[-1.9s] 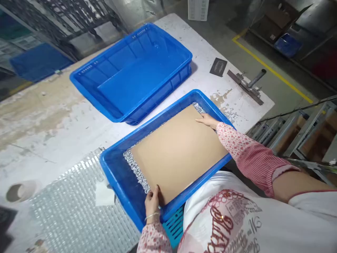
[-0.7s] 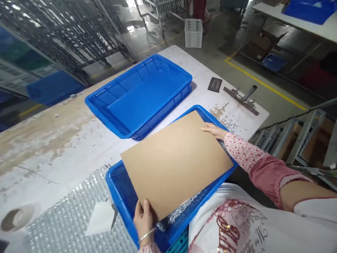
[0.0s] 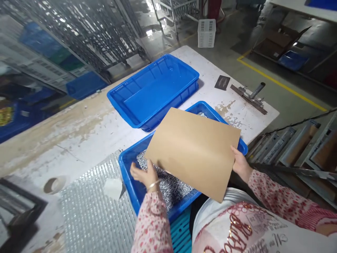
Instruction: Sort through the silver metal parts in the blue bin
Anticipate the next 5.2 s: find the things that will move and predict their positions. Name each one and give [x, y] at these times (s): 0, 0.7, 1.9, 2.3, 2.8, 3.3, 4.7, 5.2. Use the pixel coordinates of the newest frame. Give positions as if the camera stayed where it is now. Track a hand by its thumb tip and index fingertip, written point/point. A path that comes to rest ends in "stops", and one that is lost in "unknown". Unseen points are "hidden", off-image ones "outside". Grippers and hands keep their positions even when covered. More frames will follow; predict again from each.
brown board with silver ribbed face: [194, 150] [174, 161] [187, 162] [186, 159] [186, 160] [190, 157] [192, 161] [193, 161]
left hand: [152, 160]/[139, 161] [162, 178]/[159, 170] [161, 171]/[158, 166] [162, 170]/[159, 165] [159, 176]/[159, 169] [158, 176]/[156, 167] [157, 180]/[162, 172] [159, 180]/[164, 172]
right hand: [229, 146]/[223, 145] [226, 154]/[226, 154] unknown

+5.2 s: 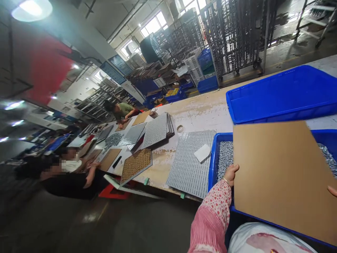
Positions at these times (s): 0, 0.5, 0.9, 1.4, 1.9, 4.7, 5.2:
brown board with silver ribbed face: [284, 179] [274, 163] [265, 161] [255, 162] [261, 160] [283, 191] [248, 140]
left hand: [239, 166]/[242, 164] [230, 157]/[235, 159] [236, 166]/[234, 162] [225, 160]/[225, 157] [229, 153]/[228, 153] [237, 157]/[231, 154] [231, 153]/[226, 150]

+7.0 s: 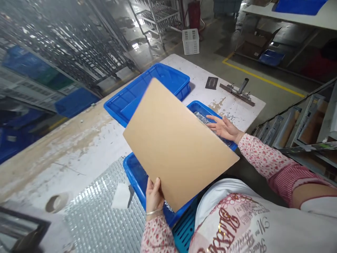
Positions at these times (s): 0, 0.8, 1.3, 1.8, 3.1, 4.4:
brown board with silver ribbed face: [175, 144] [191, 155] [194, 157] [193, 154] [174, 158] [176, 145]
left hand: [160, 177]/[155, 170] [172, 175]/[169, 170] [174, 178]/[169, 172] [173, 175]/[168, 170] [154, 180]/[150, 175] [154, 170]/[153, 170]
right hand: [218, 116]/[207, 118] [208, 136]/[206, 127] [209, 136]/[207, 127] [209, 136]/[207, 127] [204, 128]/[204, 118] [206, 127]/[205, 119]

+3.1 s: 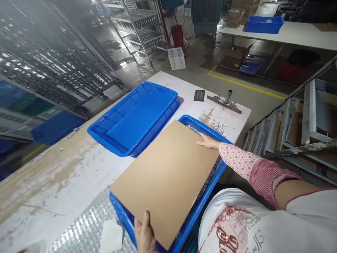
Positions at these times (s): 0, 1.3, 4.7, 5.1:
brown board with silver ribbed face: [167, 179] [169, 163] outside outside
left hand: [147, 209]/[142, 204] [147, 197]/[146, 196] outside outside
right hand: [196, 142]/[196, 132] [198, 141]/[197, 132] [197, 172]/[195, 172] [197, 172]/[196, 172]

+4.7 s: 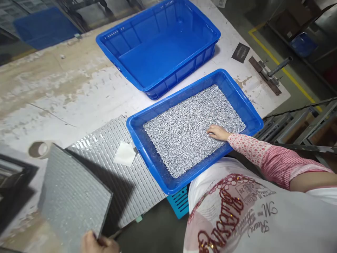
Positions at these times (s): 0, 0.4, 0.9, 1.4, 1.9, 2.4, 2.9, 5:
brown board with silver ribbed face: [74, 200] [85, 203] [102, 188] [91, 184] [123, 160] stops
blue bin of silver metal parts: [194, 131] [194, 131] [194, 131] [194, 131] [194, 131] [192, 125] [192, 124] [182, 128]
left hand: [103, 235]/[90, 226] [121, 231]/[114, 222] [126, 227]/[134, 212] [135, 179]/[116, 181] [145, 176]/[127, 172] [162, 168]/[146, 163] [163, 166]/[145, 164] unknown
right hand: [209, 135]/[207, 134] [209, 135]/[207, 135] [209, 135]/[207, 135] [207, 134]/[205, 133] [209, 131]/[207, 132] [206, 133]/[206, 134] [205, 141]/[205, 141] [242, 89]/[241, 88]

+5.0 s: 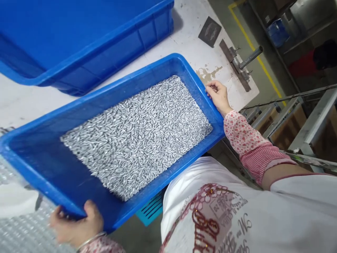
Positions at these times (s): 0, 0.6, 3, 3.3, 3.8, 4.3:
blue bin of silver metal parts: [132, 139] [118, 149] hidden [102, 145] [97, 147] [95, 147]
right hand: [206, 89]/[205, 87] [171, 145]/[170, 146] [144, 124]/[134, 118] [143, 129]/[130, 126] [142, 145]/[126, 144] [157, 154]/[147, 148]

